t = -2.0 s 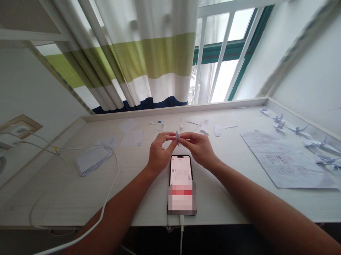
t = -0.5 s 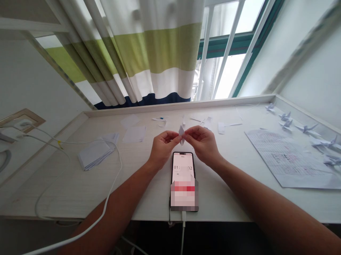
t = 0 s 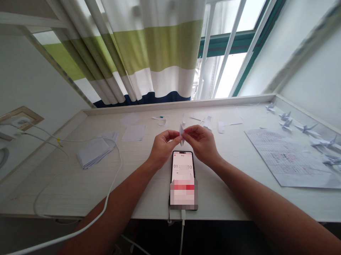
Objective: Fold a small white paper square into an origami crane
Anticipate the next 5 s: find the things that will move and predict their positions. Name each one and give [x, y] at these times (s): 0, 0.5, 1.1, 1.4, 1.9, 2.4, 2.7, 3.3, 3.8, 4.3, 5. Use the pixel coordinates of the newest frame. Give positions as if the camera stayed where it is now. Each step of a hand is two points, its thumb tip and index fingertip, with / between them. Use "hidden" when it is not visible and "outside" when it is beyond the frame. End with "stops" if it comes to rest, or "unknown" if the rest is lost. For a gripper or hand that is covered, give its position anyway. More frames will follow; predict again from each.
left hand: [184, 136]/[181, 135] [183, 135]/[181, 131] [186, 138]/[178, 131] [184, 137]/[176, 130] [184, 137]/[177, 130] [183, 138]/[177, 130] [184, 137]/[177, 129] [182, 136]/[174, 126] [185, 137]/[177, 130] stops
right hand: [181, 134]/[185, 133] [180, 134]/[184, 131] [181, 135]/[179, 129] [183, 135]/[177, 129] [184, 136]/[176, 124] [185, 136]/[176, 127] [182, 136]/[178, 134] [181, 140]/[174, 136] [185, 131]/[184, 126] [179, 137]/[182, 137] [181, 136]/[181, 135]

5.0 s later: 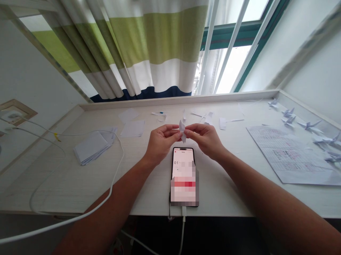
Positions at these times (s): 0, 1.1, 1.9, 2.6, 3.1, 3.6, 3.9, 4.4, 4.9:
small white folded origami paper: [182, 130] [183, 133] [182, 131] [181, 138] [182, 138] [183, 142] [182, 141] [181, 139] [183, 133]
left hand: [186, 133]/[181, 127] [189, 138]/[182, 133] [188, 135]/[179, 129] [183, 131]/[182, 132] [180, 129]/[181, 131] [182, 133]/[181, 133] [180, 130]/[180, 132] [180, 127]/[178, 136] [184, 131]/[181, 136]
right hand: [182, 132]/[182, 131] [182, 132]/[184, 132] [183, 131]/[181, 134] [181, 136]/[183, 142] [182, 135]/[183, 140] [181, 139]/[184, 144] [182, 138]/[184, 143] [179, 138]/[182, 143] [181, 131]/[185, 137]

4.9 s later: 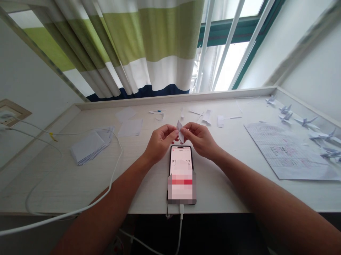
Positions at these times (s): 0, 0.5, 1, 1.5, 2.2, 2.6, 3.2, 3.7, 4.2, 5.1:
left hand: [181, 129]/[179, 133] [183, 133]/[179, 130] [185, 138]/[176, 131] [183, 138]/[175, 131] [181, 130]/[179, 129] [178, 128]/[179, 124] [174, 128]/[173, 127] [181, 133]/[179, 129] [182, 131]/[177, 123] [178, 126]/[172, 126]
right hand: [178, 129]/[182, 135] [180, 127]/[182, 132] [182, 127]/[184, 129] [190, 116]/[185, 126] [179, 129]/[181, 130] [182, 131]/[179, 131] [179, 135]/[173, 133] [180, 131]/[180, 132] [179, 129]/[182, 128] [180, 128]/[179, 126]

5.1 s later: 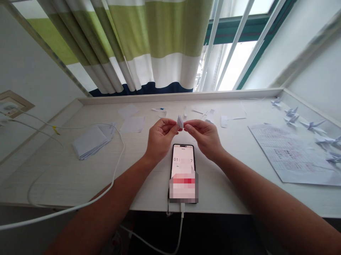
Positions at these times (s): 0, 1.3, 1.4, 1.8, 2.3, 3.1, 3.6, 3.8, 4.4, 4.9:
left hand: [182, 124]/[175, 124] [185, 126]/[181, 124] [185, 128]/[181, 125] [187, 129]/[183, 127] [184, 129]/[182, 129] [184, 127]/[183, 129] [186, 128]/[182, 125] [188, 130]/[182, 122] [188, 130]/[179, 127] [185, 127]/[177, 127]
right hand: [184, 126]/[183, 124] [183, 129]/[178, 126] [183, 129]/[180, 125] [184, 127]/[184, 126] [182, 127]/[183, 126] [182, 129]/[185, 124] [185, 128]/[180, 122] [185, 127]/[180, 121] [182, 132]/[179, 133] [183, 131]/[180, 129]

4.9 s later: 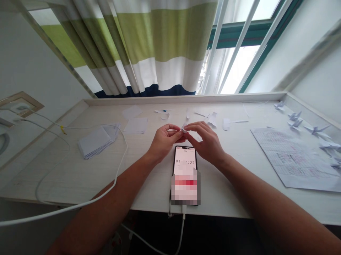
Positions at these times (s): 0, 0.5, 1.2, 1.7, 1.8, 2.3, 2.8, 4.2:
small white folded origami paper: [183, 130] [183, 126] [184, 130] [186, 128] [188, 132] [195, 137] [193, 136] [185, 131]
left hand: [188, 129]/[180, 130] [184, 125]/[178, 128] [186, 128]/[180, 127] [191, 133]/[185, 128] [192, 136]/[189, 133] [191, 142]/[195, 130] [193, 143]/[193, 134] [188, 134]/[180, 130]
right hand: [185, 134]/[183, 131] [187, 135]/[180, 132] [184, 131]/[184, 131] [187, 128]/[187, 124] [190, 126]/[188, 128] [194, 128]/[192, 133] [190, 126]/[191, 133] [185, 133]/[186, 132]

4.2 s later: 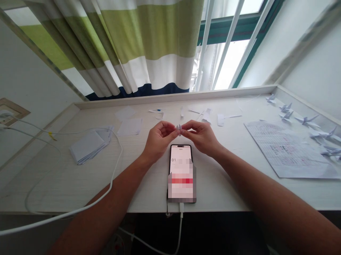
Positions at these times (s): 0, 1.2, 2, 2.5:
left hand: [182, 132]/[174, 128] [184, 134]/[182, 132] [180, 129]/[177, 128] [179, 129]/[179, 127]

